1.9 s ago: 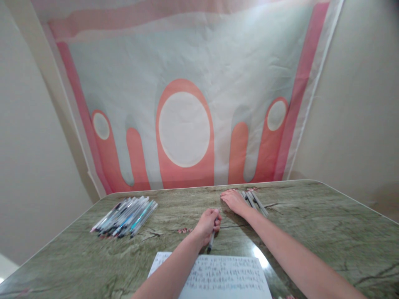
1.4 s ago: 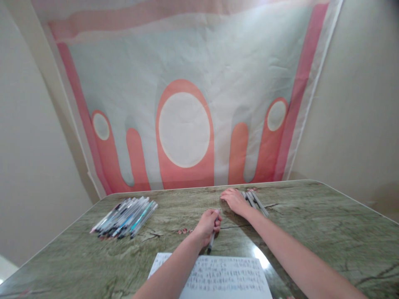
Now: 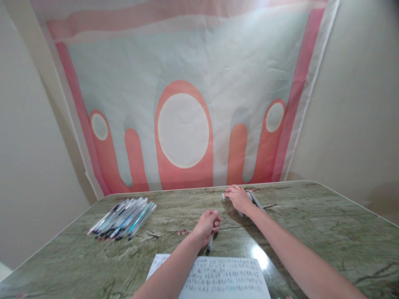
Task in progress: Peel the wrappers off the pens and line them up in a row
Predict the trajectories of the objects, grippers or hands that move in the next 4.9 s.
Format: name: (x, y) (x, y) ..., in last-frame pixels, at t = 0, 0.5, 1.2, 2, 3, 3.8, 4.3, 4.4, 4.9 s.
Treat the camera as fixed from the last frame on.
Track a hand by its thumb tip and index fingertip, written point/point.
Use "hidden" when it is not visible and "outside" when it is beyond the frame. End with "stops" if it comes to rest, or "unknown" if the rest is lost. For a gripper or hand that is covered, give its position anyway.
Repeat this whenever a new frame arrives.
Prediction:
clear plastic pen: (212, 234) (213, 234) (213, 234) (213, 234) (206, 218) (200, 204) stops
left hand: (218, 210)/(217, 214) (219, 210)/(217, 214) (219, 210)/(217, 214) (219, 211)/(217, 214) (199, 203)/(200, 204) (201, 204)/(201, 202) (201, 203)/(200, 204) stops
right hand: (231, 197)/(224, 198) (231, 199)/(222, 199) (229, 199)/(225, 201) (227, 198)/(228, 200) (211, 218)/(215, 228) (214, 205)/(216, 217) (213, 203)/(216, 212) stops

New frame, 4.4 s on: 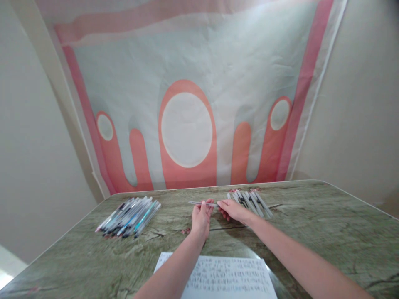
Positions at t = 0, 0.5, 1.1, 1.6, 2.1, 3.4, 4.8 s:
right hand: (217, 202)/(220, 211) (217, 203)/(220, 212) (219, 202)/(220, 211) (219, 202)/(220, 213) (217, 204)/(219, 214) (217, 211)/(219, 215) (246, 201)/(248, 205)

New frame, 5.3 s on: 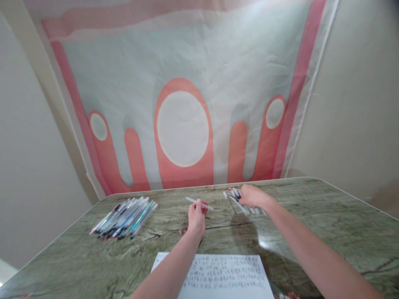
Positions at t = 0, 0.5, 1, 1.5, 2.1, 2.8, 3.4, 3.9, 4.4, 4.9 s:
clear plastic pen: (199, 203) (200, 203) (200, 203) (201, 203) (202, 203) (205, 202) (219, 210) (237, 205) (233, 203) hidden
left hand: (199, 200)/(201, 204) (200, 201)/(201, 204) (199, 200)/(201, 204) (201, 200)/(202, 204) (201, 200)/(202, 204) (203, 200)/(208, 203) (220, 208)/(220, 215) (216, 205)/(221, 211) stops
right hand: (245, 202)/(247, 206) (243, 203)/(244, 206) (237, 213)/(241, 216) (232, 196)/(229, 197) (229, 198)/(227, 200) (231, 198)/(230, 200) (218, 199)/(219, 204) (230, 196)/(232, 194) (231, 193)/(231, 194) (227, 197)/(222, 196)

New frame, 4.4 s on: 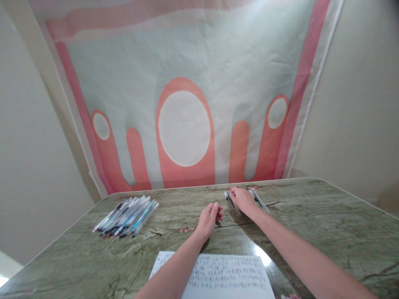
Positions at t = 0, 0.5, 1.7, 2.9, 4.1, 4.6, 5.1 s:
clear plastic pen with dark tip: hidden hidden (144, 217) (204, 217) (215, 229) stops
left hand: (217, 204)/(222, 211) (216, 204)/(221, 210) (157, 207)/(156, 205) (210, 199)/(214, 202) (219, 203)/(220, 210) (216, 201)/(222, 209) (219, 209)/(222, 209)
right hand: (232, 193)/(233, 194) (229, 197)/(224, 196) (212, 218)/(208, 218) (221, 197)/(211, 204) (218, 200)/(217, 208) (223, 191)/(219, 195) (220, 191)/(220, 193)

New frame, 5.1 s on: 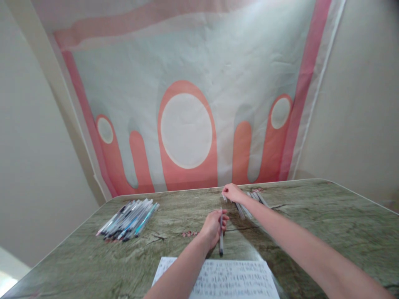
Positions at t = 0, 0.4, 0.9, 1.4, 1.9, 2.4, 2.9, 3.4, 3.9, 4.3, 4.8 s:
clear plastic pen with dark tip: (221, 233) (221, 233) (221, 232) (221, 233) (222, 231) (221, 231) (223, 233) (223, 233) (223, 233) (223, 233) (216, 215)
left hand: (222, 212)/(225, 212) (223, 212)/(225, 212) (223, 212)/(226, 213) (223, 212)/(225, 212) (222, 209)/(226, 212) (222, 210)/(227, 213) (223, 212)/(226, 213) (222, 212)/(226, 212) (222, 212)/(226, 213) (223, 212)/(226, 213) (208, 202)/(211, 200)
right hand: (224, 193)/(223, 195) (224, 195)/(224, 197) (229, 202)/(224, 197) (227, 197)/(224, 194) (221, 206)/(221, 210) (221, 207)/(222, 211) (226, 197)/(225, 202) (228, 199)/(229, 202) (228, 200)/(229, 202) (229, 201)/(230, 203) (222, 202)/(223, 208)

